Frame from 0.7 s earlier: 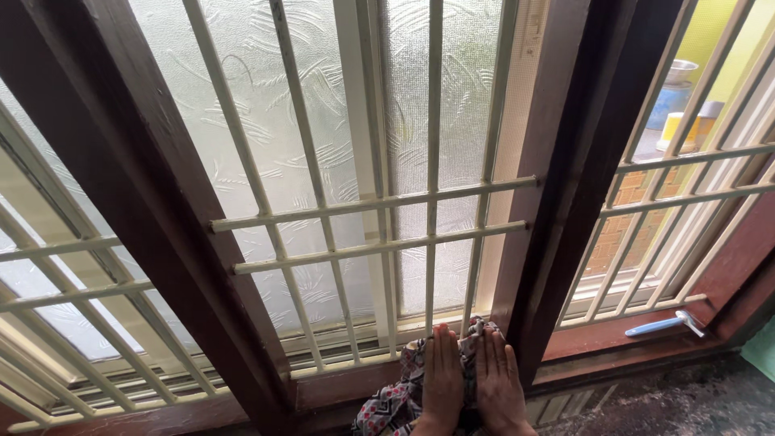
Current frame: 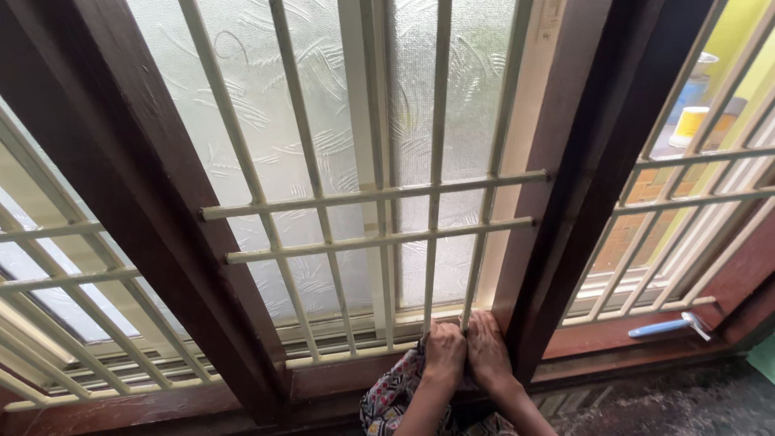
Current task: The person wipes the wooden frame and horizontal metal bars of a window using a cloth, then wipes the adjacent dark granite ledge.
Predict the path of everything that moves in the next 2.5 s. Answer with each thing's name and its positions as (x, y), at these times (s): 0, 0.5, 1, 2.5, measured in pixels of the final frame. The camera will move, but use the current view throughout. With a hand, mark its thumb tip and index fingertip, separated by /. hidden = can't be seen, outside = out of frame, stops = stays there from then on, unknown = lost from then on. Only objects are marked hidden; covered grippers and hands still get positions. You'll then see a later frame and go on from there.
patterned cloth: (412, 388) (425, 390) (428, 403) (401, 395)
left hand: (454, 342)/(447, 329) (458, 370)/(455, 339) (396, 393)/(391, 353) (428, 376)/(405, 354)
right hand: (474, 335)/(471, 306) (484, 369)/(483, 344) (480, 389)/(502, 362) (437, 357)/(440, 338)

